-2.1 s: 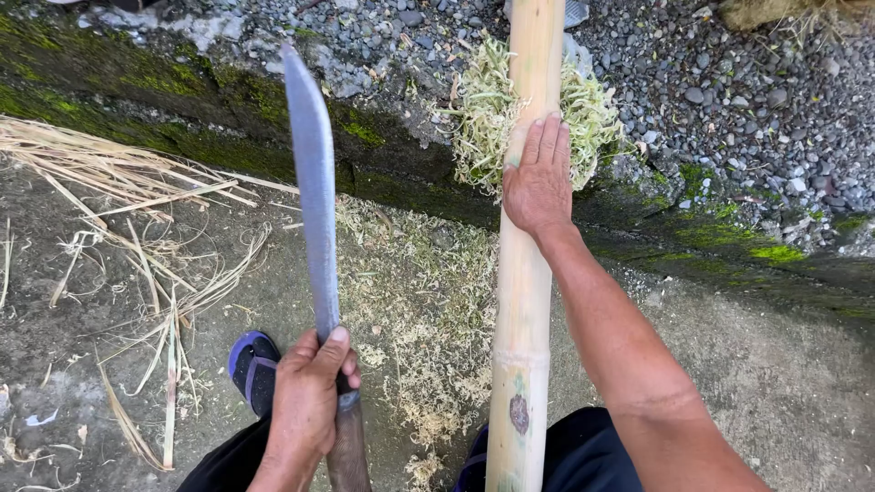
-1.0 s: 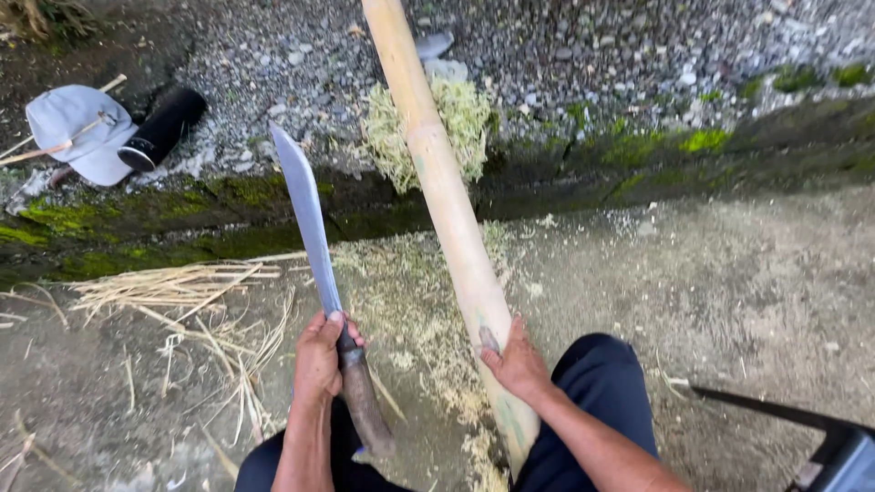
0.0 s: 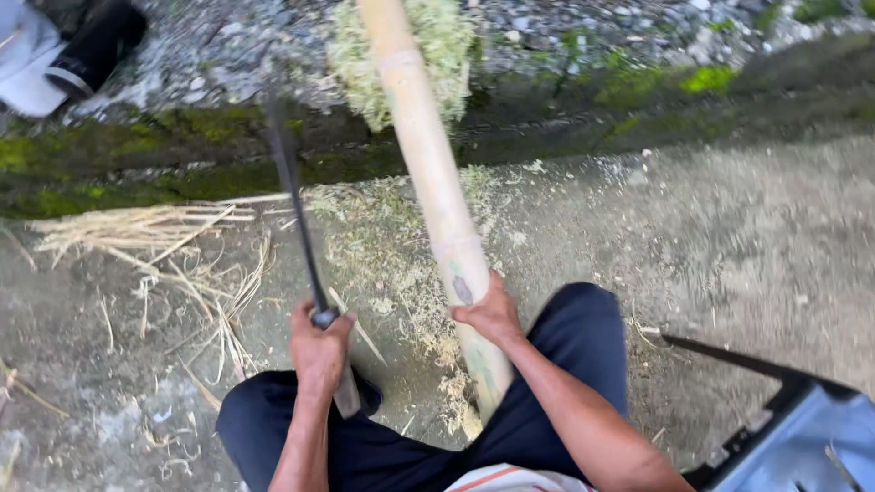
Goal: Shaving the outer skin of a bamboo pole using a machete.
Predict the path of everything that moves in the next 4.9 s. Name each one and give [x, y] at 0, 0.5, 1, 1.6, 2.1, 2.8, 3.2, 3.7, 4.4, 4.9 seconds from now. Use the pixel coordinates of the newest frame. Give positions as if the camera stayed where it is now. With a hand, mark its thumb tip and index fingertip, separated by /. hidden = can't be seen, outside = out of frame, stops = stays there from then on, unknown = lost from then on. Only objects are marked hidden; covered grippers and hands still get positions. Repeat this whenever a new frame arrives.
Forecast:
machete with wooden handle: [305, 246] [408, 232] [407, 232] [390, 246] [361, 218] [286, 172] [287, 212] [285, 229] [321, 227] [428, 281]
pale bamboo pole: [437, 184] [418, 178] [432, 192] [424, 199] [415, 191] [379, 200] stops
left hand: [354, 317]/[320, 306] [429, 300]/[417, 293] [444, 299]/[430, 292] [421, 307]/[407, 308] [401, 285]/[385, 288] [344, 267]/[330, 263] [341, 264]/[336, 268] [337, 263]/[332, 263] [360, 261]/[354, 267] [374, 313]/[370, 304]
right hand: [447, 320]/[479, 273] [458, 355]/[466, 334] [466, 372]/[466, 347] [431, 383]/[432, 365] [446, 367]/[442, 347] [412, 259]/[432, 216] [402, 147]/[410, 106] [419, 206]/[409, 185] [443, 261]/[436, 255] [510, 225]/[504, 237]

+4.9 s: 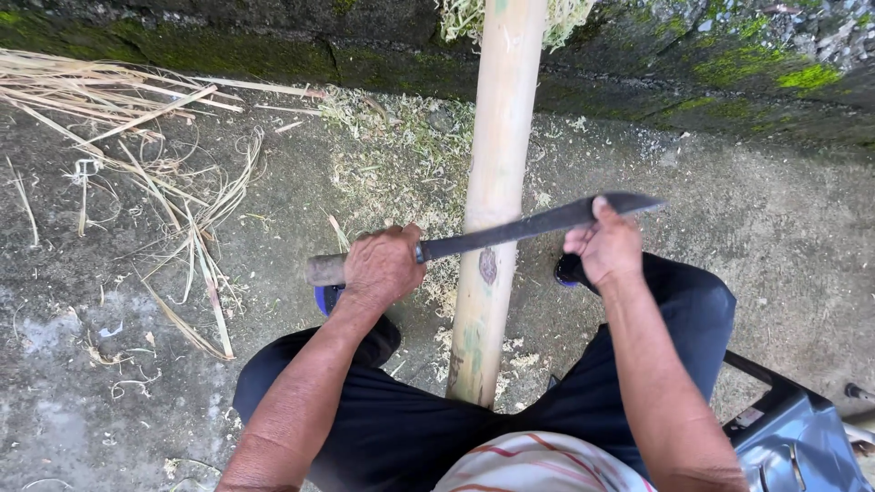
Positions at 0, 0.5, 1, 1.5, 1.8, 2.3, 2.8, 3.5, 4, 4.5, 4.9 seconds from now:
machete with wooden handle: [485, 238] [480, 241] [480, 237] [492, 237] [498, 236] [503, 232] [508, 231] [499, 199] [499, 174] [474, 234] [473, 227]
left hand: [412, 262]/[407, 251] [405, 238]/[401, 232] [398, 229]/[398, 232] [402, 229]/[402, 228] [410, 245]/[408, 229] [407, 244]/[410, 232] [405, 243]/[408, 231] [397, 236]/[394, 225] [398, 206]/[394, 205] [402, 222]/[393, 220] [403, 210]/[401, 208]
right hand: [604, 194]/[587, 205] [601, 211]/[585, 216] [599, 213]/[575, 223] [603, 203]/[584, 213] [598, 211]/[584, 224] [600, 205]/[579, 211] [594, 205]/[573, 214] [596, 192]/[572, 210] [592, 160]/[573, 171] [585, 214]/[571, 224] [578, 217]/[561, 224]

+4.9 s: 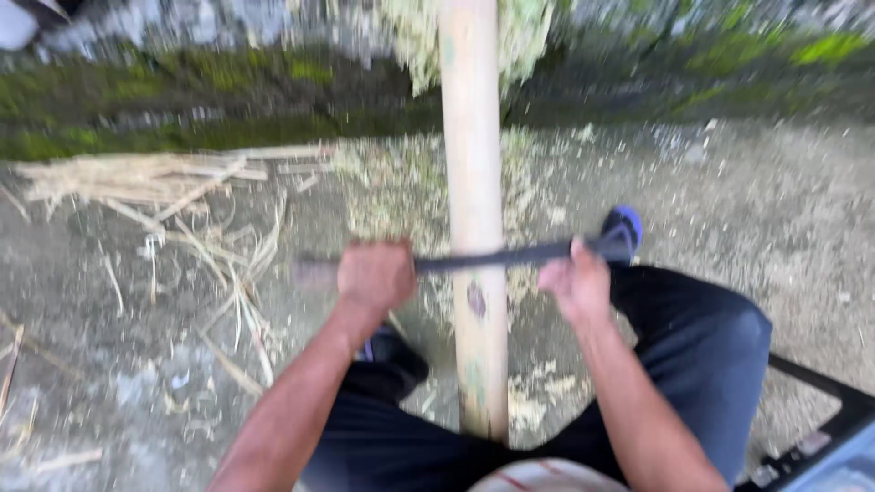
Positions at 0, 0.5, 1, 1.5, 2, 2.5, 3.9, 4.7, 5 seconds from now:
machete with wooden handle: [473, 261] [477, 220] [324, 154] [340, 144] [380, 140] [403, 143] [490, 243] [454, 119] [441, 52]
pale bamboo pole: [473, 184] [473, 184] [473, 184] [499, 168] [493, 157] [499, 195] [485, 196] stops
left hand: [401, 256]/[401, 254] [403, 251]/[397, 239] [404, 261]/[390, 264] [413, 232]/[407, 231] [437, 235]/[429, 239] [451, 256]/[443, 249] [409, 289]/[403, 285] [445, 125]/[408, 150] [433, 60]/[401, 74]
right hand: [581, 237]/[564, 246] [586, 188]/[562, 181] [491, 257]/[502, 212] [481, 221]/[514, 185] [471, 185]/[495, 155] [494, 234]/[491, 200] [587, 184]/[580, 205] [562, 99]/[574, 101] [559, 39]/[574, 44]

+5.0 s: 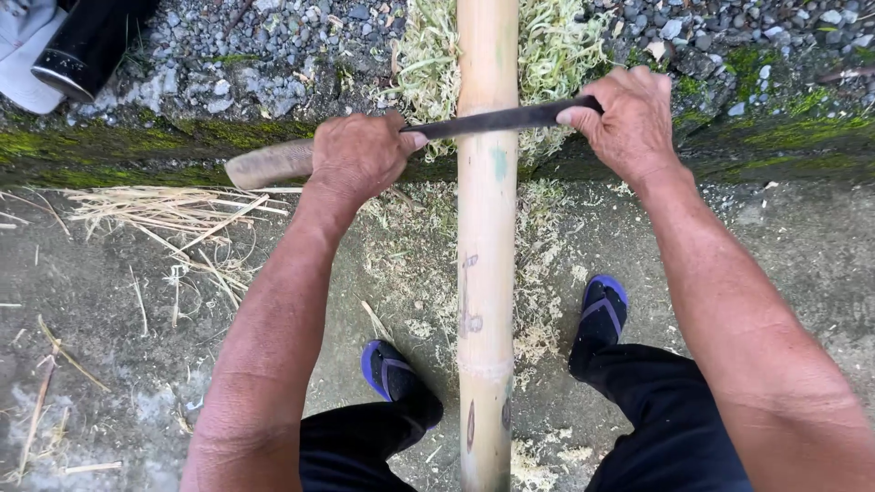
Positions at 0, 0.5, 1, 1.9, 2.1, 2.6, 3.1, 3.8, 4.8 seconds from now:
machete with wooden handle: [435, 130] [436, 114] [430, 145] [433, 363] [430, 311] [425, 156] [420, 220] [424, 358] [435, 312]
left hand: [421, 144]/[394, 150] [427, 138]/[388, 152] [424, 156]/[392, 160] [410, 373]/[399, 369] [418, 320]/[394, 326] [420, 169]/[381, 174] [418, 232]/[387, 234] [415, 372]/[384, 380] [421, 311]/[384, 327]
right hand: [561, 119]/[582, 120] [553, 117]/[574, 115] [547, 140]/[572, 128] [538, 361]/[552, 341] [543, 303]/[555, 287] [542, 144]/[561, 133] [538, 209]/[555, 193] [526, 355]/[543, 346] [534, 296]/[558, 287]

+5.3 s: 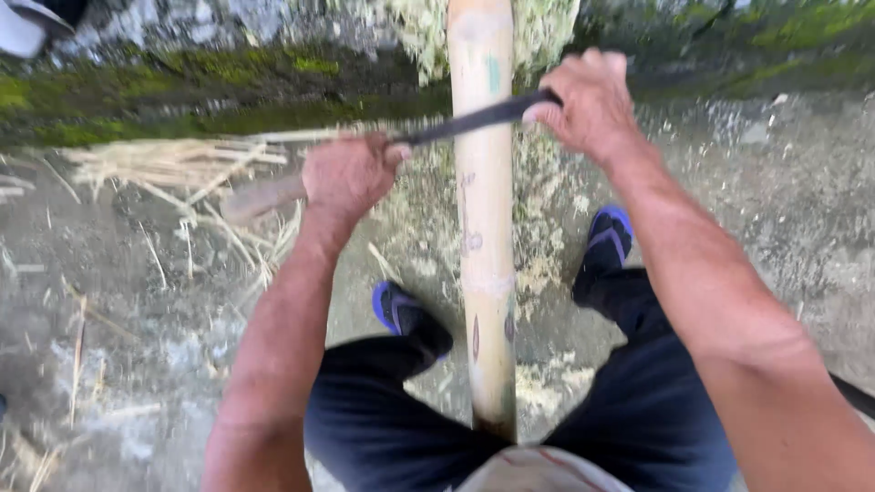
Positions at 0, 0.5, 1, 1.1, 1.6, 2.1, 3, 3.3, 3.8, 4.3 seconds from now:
machete with wooden handle: [417, 138] [420, 221] [418, 187] [420, 231] [420, 180] [420, 196] [426, 258] [428, 236] [420, 162] [409, 125]
left hand: [410, 169]/[378, 176] [413, 228]/[380, 244] [413, 195]/[380, 213] [414, 234]/[382, 251] [415, 190]/[384, 206] [419, 205]/[387, 225] [425, 268]/[393, 286] [415, 247]/[400, 252] [412, 174]/[380, 194] [409, 132]/[380, 155]
right hand: [521, 129]/[545, 124] [519, 200]/[540, 195] [520, 167]/[542, 164] [525, 211]/[538, 205] [522, 149]/[551, 147] [521, 175]/[543, 173] [529, 240]/[549, 235] [533, 221]/[553, 211] [522, 133]/[550, 130] [514, 97]/[537, 83]

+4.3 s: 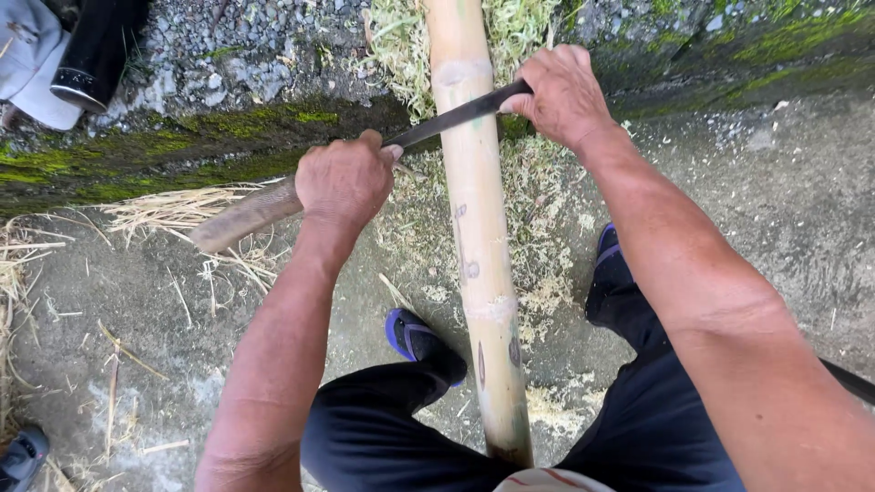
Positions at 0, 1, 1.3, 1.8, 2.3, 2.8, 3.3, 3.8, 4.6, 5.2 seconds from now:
machete with wooden handle: [398, 142] [410, 241] [417, 298] [422, 305] [415, 234] [414, 219] [412, 223] [422, 311] [426, 289] [416, 249]
left hand: [396, 150]/[370, 173] [403, 253]/[381, 268] [404, 310]/[378, 319] [409, 310]/[382, 325] [402, 246]/[377, 263] [407, 232]/[385, 246] [389, 235]/[375, 247] [413, 319]/[390, 336] [414, 302]/[393, 315] [406, 260]/[384, 276]
right hand: [500, 109]/[524, 94] [506, 214]/[528, 200] [514, 279]/[536, 272] [514, 287]/[533, 275] [505, 204]/[529, 194] [511, 192]/[539, 180] [507, 203]/[538, 197] [515, 297]/[540, 283] [515, 274]/[542, 260] [511, 214]/[539, 204]

